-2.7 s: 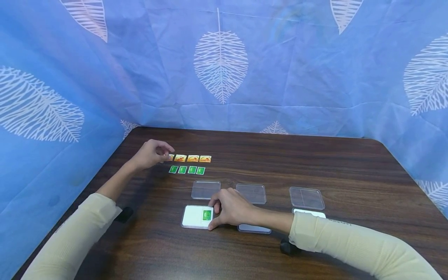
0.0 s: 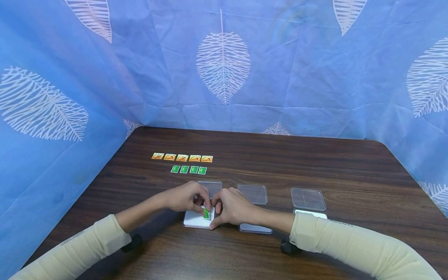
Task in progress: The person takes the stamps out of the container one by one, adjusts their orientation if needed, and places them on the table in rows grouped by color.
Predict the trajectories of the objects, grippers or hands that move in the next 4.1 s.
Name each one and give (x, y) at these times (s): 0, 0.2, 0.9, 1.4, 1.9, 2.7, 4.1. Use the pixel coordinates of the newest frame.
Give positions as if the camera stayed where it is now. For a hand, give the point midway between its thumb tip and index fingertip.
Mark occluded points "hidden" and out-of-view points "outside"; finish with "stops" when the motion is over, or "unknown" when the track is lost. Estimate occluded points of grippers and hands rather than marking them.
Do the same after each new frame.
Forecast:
green postage stamp: (206, 213) (203, 208) (195, 196) (186, 184) (175, 177) (165, 166) (167, 167)
left hand: (212, 213) (208, 208) (200, 194) (190, 181) (178, 175) (169, 165) (171, 168)

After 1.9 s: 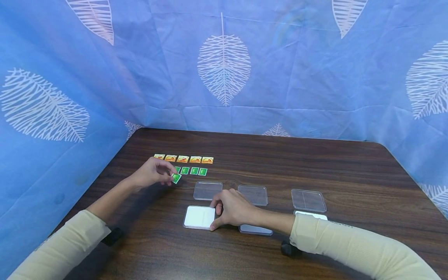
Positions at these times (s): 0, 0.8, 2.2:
green postage stamp: (176, 178) (165, 167) (167, 168)
left hand: (178, 177) (170, 166) (171, 169)

